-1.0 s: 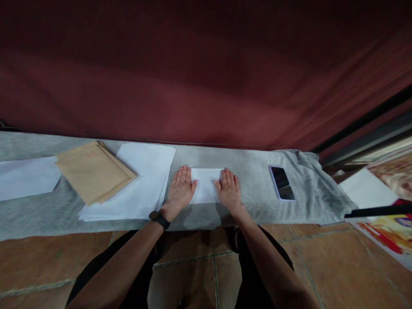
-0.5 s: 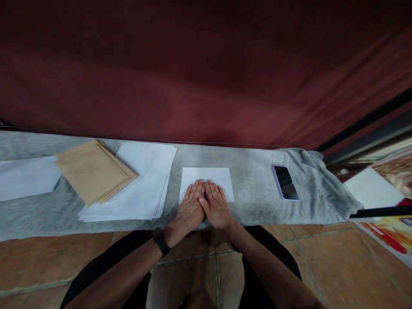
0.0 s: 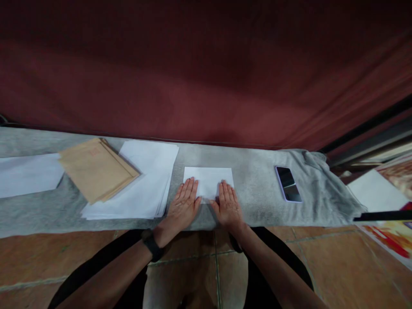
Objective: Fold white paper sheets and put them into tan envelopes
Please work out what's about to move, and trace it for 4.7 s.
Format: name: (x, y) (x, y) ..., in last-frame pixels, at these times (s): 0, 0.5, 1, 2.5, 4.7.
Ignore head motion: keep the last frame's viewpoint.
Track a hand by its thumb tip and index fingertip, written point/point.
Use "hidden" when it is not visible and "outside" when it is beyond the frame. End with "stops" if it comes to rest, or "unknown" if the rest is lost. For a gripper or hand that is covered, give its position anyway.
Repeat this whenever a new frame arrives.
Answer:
left hand: (199, 199)/(197, 182) (193, 196)/(189, 180) (207, 193)/(209, 178) (204, 181)/(203, 169) (192, 182)/(188, 159)
right hand: (211, 202)/(220, 184) (223, 199)/(232, 183) (208, 189)/(211, 177) (210, 179)/(214, 169) (235, 181)/(234, 176)

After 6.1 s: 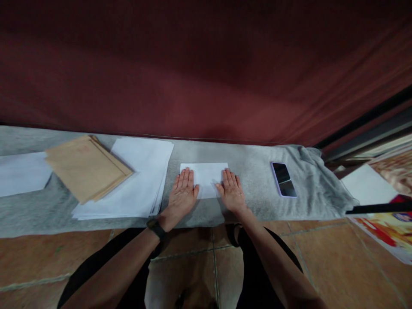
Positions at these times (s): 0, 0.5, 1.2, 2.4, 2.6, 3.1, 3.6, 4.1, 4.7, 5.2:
left hand: (196, 187)/(193, 171) (195, 180)/(190, 166) (201, 178)/(198, 166) (197, 182)/(192, 167) (204, 192)/(205, 176) (195, 180)/(189, 167) (192, 173)/(190, 164) (189, 173)/(190, 177) (187, 185)/(184, 180) (179, 185)/(184, 178)
right hand: (218, 185)/(223, 172) (223, 178)/(228, 167) (205, 176)/(207, 166) (217, 180)/(223, 168) (207, 189)/(208, 175) (221, 184)/(227, 172) (228, 181)/(231, 176) (230, 175)/(229, 175) (225, 188)/(210, 177) (220, 188)/(212, 183)

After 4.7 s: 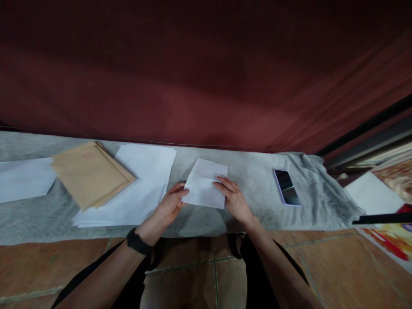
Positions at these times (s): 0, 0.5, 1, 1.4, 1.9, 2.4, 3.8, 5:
left hand: (190, 192)/(186, 187) (181, 191)/(187, 185) (195, 192)/(195, 192) (195, 188)/(193, 179) (194, 190)/(192, 177) (208, 193)/(213, 179) (209, 197)/(212, 182) (211, 195)/(213, 181)
right hand: (228, 196)/(213, 184) (223, 195)/(215, 190) (227, 191)/(224, 195) (226, 189)/(225, 193) (226, 191)/(228, 194) (206, 189)/(208, 177) (211, 194)/(213, 181) (211, 192)/(213, 180)

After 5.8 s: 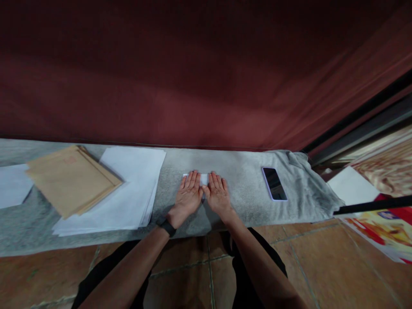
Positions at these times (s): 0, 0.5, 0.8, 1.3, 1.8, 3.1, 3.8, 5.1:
folded white paper sheet: (200, 186) (202, 186) (202, 186) (201, 187) (201, 186) (199, 191) (214, 176) (198, 188)
left hand: (200, 188)/(199, 175) (197, 187)/(192, 174) (193, 187)/(189, 174) (194, 188)/(190, 175) (195, 188)/(191, 175) (188, 186)/(183, 174) (200, 184)/(194, 171) (206, 201)/(208, 187)
right hand: (204, 187)/(209, 176) (209, 189)/(215, 177) (215, 189)/(217, 177) (203, 198)/(203, 183) (207, 199)/(212, 183) (202, 202)/(214, 183) (217, 180)/(209, 179) (209, 190)/(209, 183)

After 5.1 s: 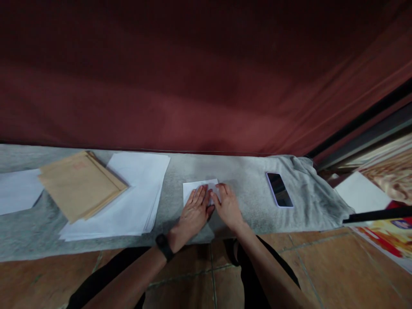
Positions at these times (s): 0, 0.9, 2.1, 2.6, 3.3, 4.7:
left hand: (210, 207)/(211, 192) (196, 201)/(188, 184) (200, 200)/(201, 187) (195, 196)/(190, 183) (188, 196)/(183, 183) (195, 203)/(191, 187)
right hand: (212, 195)/(213, 188) (212, 196)/(217, 182) (205, 198)/(204, 186) (209, 197)/(213, 184) (217, 196)/(220, 184) (212, 202)/(216, 187)

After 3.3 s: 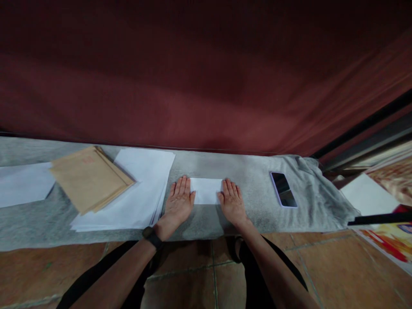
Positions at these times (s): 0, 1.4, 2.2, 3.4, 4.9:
left hand: (192, 193)/(188, 180) (199, 199)/(195, 184) (204, 202)/(204, 186) (205, 199)/(207, 185) (205, 195)/(197, 181)
right hand: (221, 194)/(224, 182) (216, 200)/(219, 185) (221, 193)/(222, 181) (206, 193)/(207, 182) (220, 193)/(223, 182)

